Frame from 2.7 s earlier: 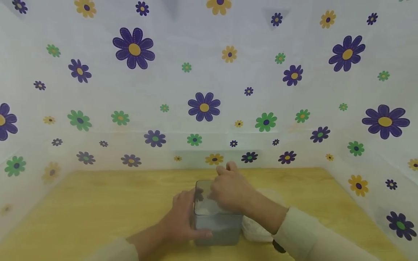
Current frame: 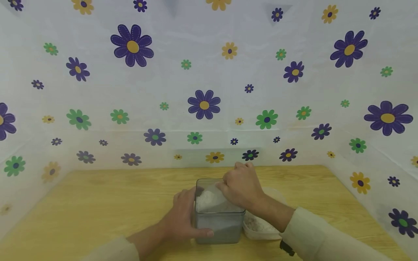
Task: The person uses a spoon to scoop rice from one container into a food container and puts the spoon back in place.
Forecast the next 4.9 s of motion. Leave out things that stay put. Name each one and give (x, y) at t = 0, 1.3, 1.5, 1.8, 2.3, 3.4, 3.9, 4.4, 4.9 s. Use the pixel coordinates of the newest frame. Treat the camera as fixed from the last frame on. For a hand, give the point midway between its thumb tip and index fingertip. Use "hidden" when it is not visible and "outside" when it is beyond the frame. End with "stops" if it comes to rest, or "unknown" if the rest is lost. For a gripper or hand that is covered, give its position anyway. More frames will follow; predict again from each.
translucent white plastic scoop: (213, 196) (222, 187) (228, 182) (236, 180) (257, 182) (275, 196) (280, 194) (265, 172) (229, 181)
right hand: (216, 184) (233, 180) (237, 177) (245, 174) (265, 176) (278, 189) (280, 178) (270, 162) (230, 166)

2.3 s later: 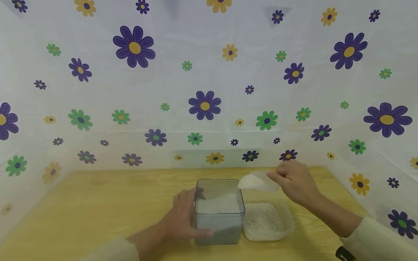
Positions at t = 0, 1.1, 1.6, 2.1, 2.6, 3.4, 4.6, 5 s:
translucent white plastic scoop: (257, 182) (274, 197) (280, 194) (265, 172) (229, 181) (225, 202) (228, 204) (226, 205)
right hand: (265, 176) (278, 189) (279, 179) (270, 162) (230, 166) (221, 177) (223, 189) (225, 192)

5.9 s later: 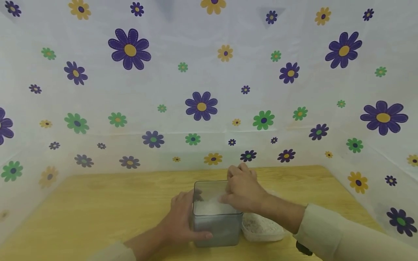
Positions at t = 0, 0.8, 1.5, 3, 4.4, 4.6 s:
translucent white plastic scoop: (217, 204) (220, 195) (244, 177) (291, 197) (290, 215) (289, 215)
right hand: (218, 197) (230, 184) (251, 172) (291, 188) (289, 202) (289, 202)

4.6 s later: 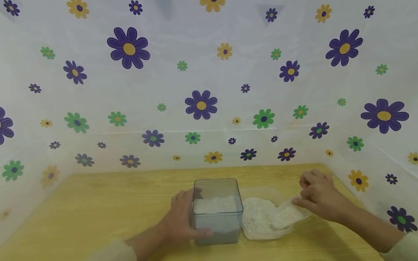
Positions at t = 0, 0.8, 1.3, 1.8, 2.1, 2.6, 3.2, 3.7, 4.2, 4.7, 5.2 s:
translucent white plastic scoop: (289, 214) (290, 202) (253, 184) (221, 193) (214, 201) (210, 205) (208, 206) (208, 206) (208, 206) (209, 206) (212, 200)
right hand: (289, 200) (288, 188) (262, 171) (229, 174) (214, 180) (211, 192) (211, 192) (211, 191) (212, 191) (212, 191) (215, 187)

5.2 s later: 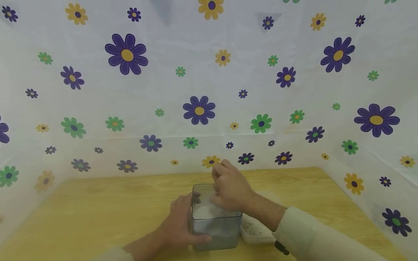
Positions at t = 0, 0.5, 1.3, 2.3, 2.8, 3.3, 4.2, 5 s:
translucent white plastic scoop: (210, 205) (211, 200) (220, 192) (265, 187) (262, 199) (257, 201) (258, 209) (267, 221)
right hand: (213, 191) (220, 189) (235, 181) (275, 178) (271, 191) (265, 192) (264, 200) (272, 200)

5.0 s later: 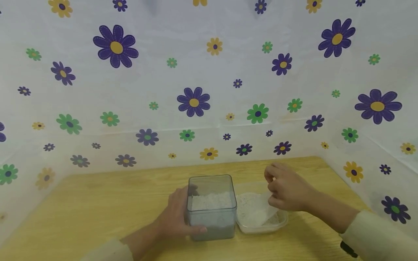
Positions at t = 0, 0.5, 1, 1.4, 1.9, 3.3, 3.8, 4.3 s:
translucent white plastic scoop: (263, 211) (260, 173) (218, 176) (209, 193) (210, 200) (206, 201) (208, 199) (208, 196)
right hand: (268, 191) (269, 161) (227, 162) (207, 173) (208, 188) (208, 187) (214, 182) (212, 182)

